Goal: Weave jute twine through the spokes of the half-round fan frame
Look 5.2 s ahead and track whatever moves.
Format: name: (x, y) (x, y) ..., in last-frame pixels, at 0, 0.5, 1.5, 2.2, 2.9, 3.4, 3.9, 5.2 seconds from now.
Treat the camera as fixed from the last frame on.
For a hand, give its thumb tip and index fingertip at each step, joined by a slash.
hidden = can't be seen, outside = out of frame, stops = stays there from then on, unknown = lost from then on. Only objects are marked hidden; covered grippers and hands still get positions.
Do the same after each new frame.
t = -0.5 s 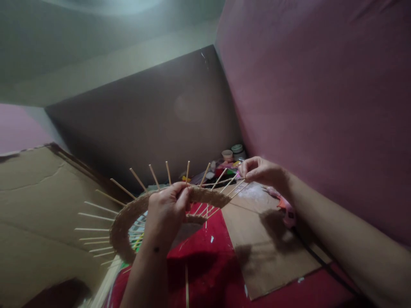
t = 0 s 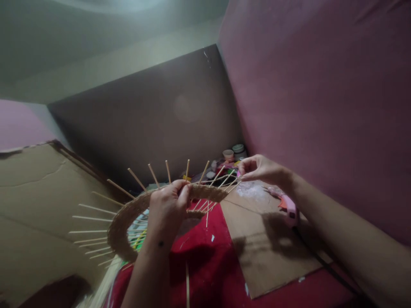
half-round fan frame with woven jute and wooden spokes: (157, 214) (156, 214) (148, 217) (170, 216) (172, 217) (171, 220) (174, 219) (176, 197)
left hand: (190, 185)/(193, 188) (190, 188)/(195, 193) (182, 187)/(186, 192) (216, 208)/(221, 210) (205, 203)/(210, 196) (205, 204)/(213, 199) (205, 209)/(210, 209) (200, 209)/(196, 210)
right hand: (241, 181)/(243, 177) (243, 175)/(242, 176) (220, 196)/(213, 194) (219, 194)/(224, 197) (222, 207)/(229, 217) (226, 211)/(225, 216) (227, 201)/(238, 209) (233, 189)/(240, 199)

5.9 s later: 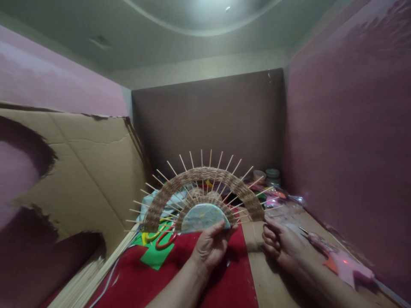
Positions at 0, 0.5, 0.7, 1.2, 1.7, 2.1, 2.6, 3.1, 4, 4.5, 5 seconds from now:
right hand: (264, 216)/(273, 231) (264, 216)/(274, 233) (263, 217)/(273, 233) (263, 220)/(273, 233) (263, 223)/(274, 234) (263, 222)/(273, 233) (263, 222)/(272, 231) (263, 225)/(273, 234) (262, 222)/(271, 234) stops

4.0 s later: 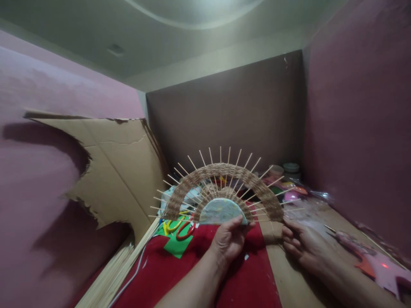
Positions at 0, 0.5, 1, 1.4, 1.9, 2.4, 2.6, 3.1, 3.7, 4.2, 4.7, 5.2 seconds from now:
left hand: (242, 218)/(241, 218) (242, 218)/(240, 217) (240, 216)/(238, 214) (238, 215)/(236, 214) (237, 215)/(234, 212) (231, 210)/(229, 207) (251, 217)/(257, 215) (269, 219)/(271, 219) (268, 222)/(269, 219) (267, 223)/(267, 222) stops
right hand: (281, 218)/(291, 229) (281, 218)/(290, 228) (280, 216)/(289, 228) (281, 216)/(289, 228) (278, 213)/(287, 227) (274, 215)/(282, 227) (274, 217)/(280, 229) (270, 221)/(278, 240) (282, 221)/(277, 228) (286, 216)/(292, 226) stops

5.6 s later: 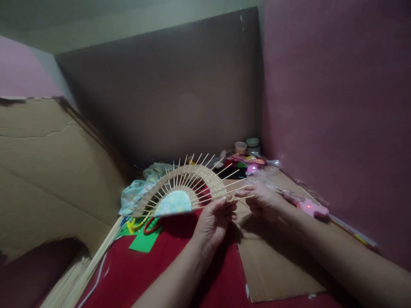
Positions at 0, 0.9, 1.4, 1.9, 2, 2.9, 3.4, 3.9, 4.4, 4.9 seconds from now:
half-round fan frame with woven jute and wooden spokes: (177, 189) (176, 193) (175, 194) (175, 195) (175, 194) (174, 195) stops
left hand: (227, 200)/(230, 198) (229, 205)/(228, 204) (230, 206)/(230, 204) (230, 206)/(230, 204) (230, 207)/(230, 204) (228, 205)/(232, 202) (230, 204)/(231, 201) (229, 205)/(233, 203) stops
right hand: (235, 194)/(237, 196) (236, 192)/(241, 193) (241, 194)/(250, 194) (244, 185)/(251, 186) (243, 183)/(249, 185) (227, 196)/(231, 198) (228, 198)/(233, 200) (228, 202)/(238, 205) (231, 195)/(235, 195) (239, 175)/(238, 175)

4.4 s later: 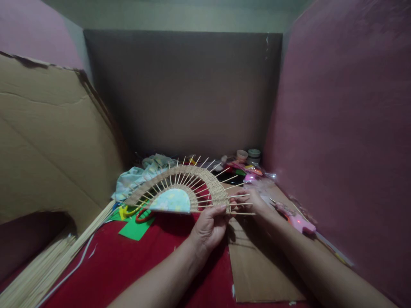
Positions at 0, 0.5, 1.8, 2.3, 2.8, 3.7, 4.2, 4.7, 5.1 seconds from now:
left hand: (228, 207)/(230, 199) (230, 209)/(232, 200) (228, 207)/(230, 202) (232, 211)/(236, 200) (233, 214)/(238, 203) (234, 215)/(240, 206) (234, 214)/(237, 208) (235, 213)/(239, 195) (236, 213)/(239, 195)
right hand: (228, 198)/(232, 198) (240, 181)/(239, 181) unknown

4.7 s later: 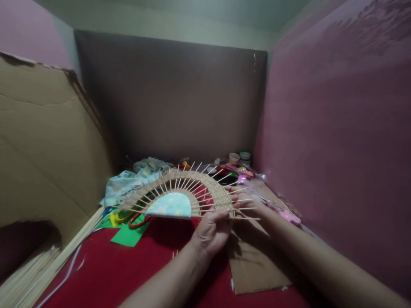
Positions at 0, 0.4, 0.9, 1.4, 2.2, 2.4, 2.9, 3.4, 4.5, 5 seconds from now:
left hand: (232, 211)/(234, 195) (232, 211)/(234, 194) (233, 214)/(233, 196) (234, 214)/(233, 197) (233, 215)/(233, 195) (233, 214)/(233, 196) (233, 214)/(232, 196) (234, 215)/(233, 196) (230, 210)/(232, 195) (226, 202)/(231, 205)
right hand: (224, 185)/(220, 183) (261, 214)/(257, 217) (260, 223)/(254, 225) (262, 221)/(261, 232) (264, 218)/(257, 219) (263, 219)/(258, 220) (263, 223)/(261, 231) (263, 217)/(262, 225) (245, 226)/(244, 235) (227, 209)/(229, 207)

